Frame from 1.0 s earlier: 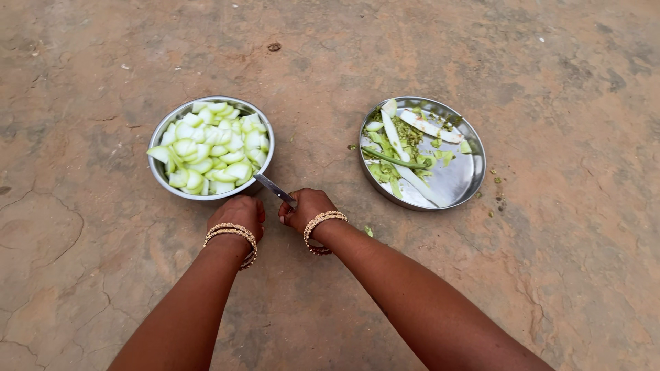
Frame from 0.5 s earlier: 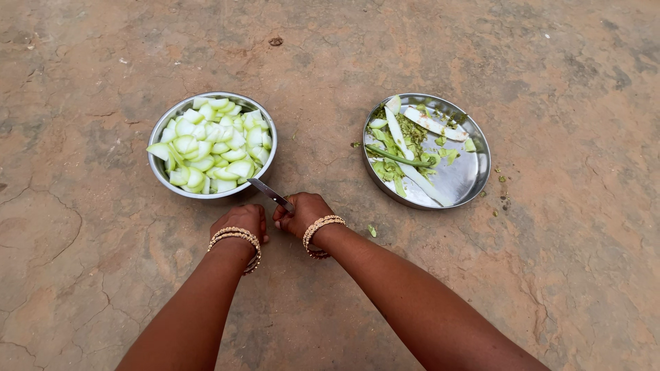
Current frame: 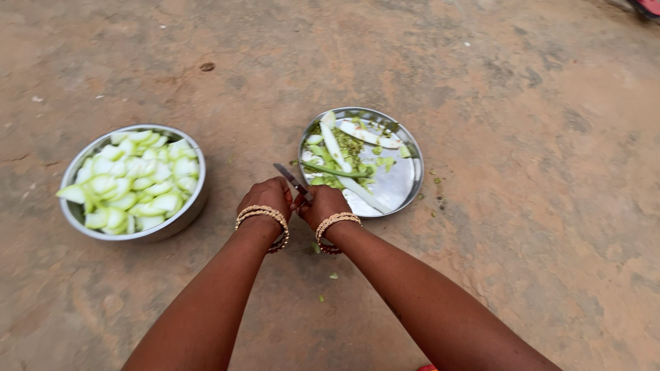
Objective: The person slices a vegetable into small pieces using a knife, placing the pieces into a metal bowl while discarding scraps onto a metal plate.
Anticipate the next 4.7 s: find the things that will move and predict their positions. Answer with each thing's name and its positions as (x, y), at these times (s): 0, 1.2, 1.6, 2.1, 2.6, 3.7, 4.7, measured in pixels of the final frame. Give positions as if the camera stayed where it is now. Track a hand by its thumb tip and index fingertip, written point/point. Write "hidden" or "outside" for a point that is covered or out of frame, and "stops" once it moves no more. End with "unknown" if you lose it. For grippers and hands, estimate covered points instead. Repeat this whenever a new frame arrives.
knife with orange handle: (304, 192) (339, 187) (367, 167) (359, 173) (343, 176) hidden (350, 187)
left hand: (287, 204)/(284, 202) (316, 217)/(313, 215) (341, 178)/(339, 173) (320, 202)/(335, 187) (318, 192)/(315, 188) (356, 114)/(352, 109) (141, 184)/(105, 163)
right hand: (299, 212)/(300, 208) (338, 203)/(340, 200) (358, 181)/(368, 185) (364, 192)/(359, 177) (341, 186)/(344, 164) (378, 111)/(338, 127) (172, 140)/(191, 134)

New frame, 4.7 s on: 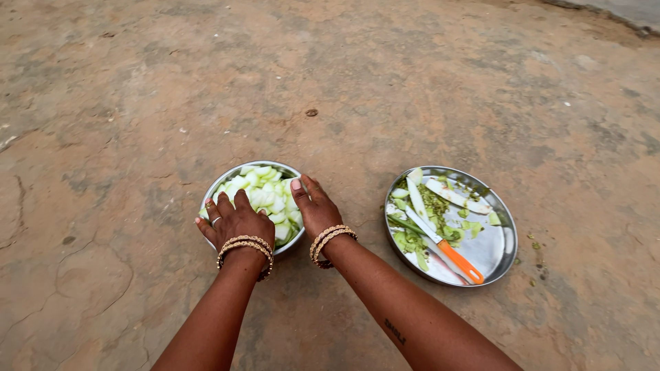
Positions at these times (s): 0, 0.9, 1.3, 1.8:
steel bowl of sliced vegetable: (256, 207) (253, 210) (277, 221) (336, 205)
left hand: (261, 215)/(237, 193) (211, 207)/(190, 209) (226, 226)/(224, 216) (283, 186)/(281, 190)
right hand: (294, 182)/(304, 176) (299, 201)/(307, 187) (320, 218)/(331, 203) (389, 191)/(391, 194)

